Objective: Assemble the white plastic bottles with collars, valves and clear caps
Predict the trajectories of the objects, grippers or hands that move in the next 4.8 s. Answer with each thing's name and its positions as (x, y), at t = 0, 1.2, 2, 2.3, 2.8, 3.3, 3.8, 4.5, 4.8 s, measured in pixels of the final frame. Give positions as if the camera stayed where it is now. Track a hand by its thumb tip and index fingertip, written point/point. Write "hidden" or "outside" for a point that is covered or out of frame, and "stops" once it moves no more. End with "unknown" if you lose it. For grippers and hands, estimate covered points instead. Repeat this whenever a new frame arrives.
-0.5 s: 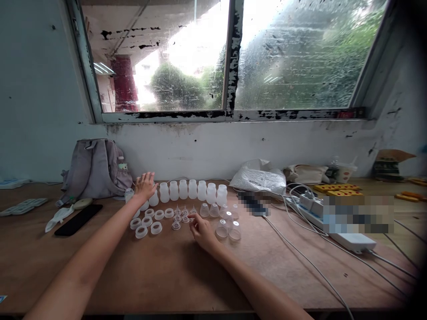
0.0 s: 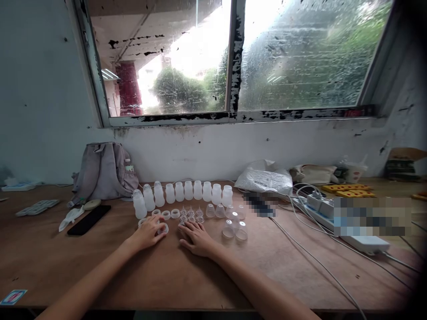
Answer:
white plastic bottle: (170, 193) (170, 193) (170, 193) (170, 193) (170, 193) (170, 193) (171, 193) (192, 221) (192, 222)
white plastic collar ring: (163, 228) (189, 233) (192, 223) (196, 222) (198, 219) (198, 220) (199, 220) (204, 208) (198, 211)
clear silicone valve: (182, 226) (189, 229) (192, 220) (196, 220) (198, 218) (197, 218) (199, 217) (205, 206) (200, 208)
left hand: (166, 232)/(164, 231) (193, 240)/(193, 229) (188, 218)/(191, 216) (192, 223)/(194, 221) (191, 229)/(193, 225) (178, 205)/(176, 196) (175, 192)/(174, 190) (200, 230)/(194, 213) (198, 231)/(196, 218)
right hand: (182, 241)/(179, 228) (200, 215)/(196, 221) (196, 223)/(195, 221) (199, 222)/(199, 218) (198, 224)/(198, 217) (203, 225)/(193, 217) (202, 223)/(195, 219) (209, 205)/(206, 203) (203, 212)/(199, 201)

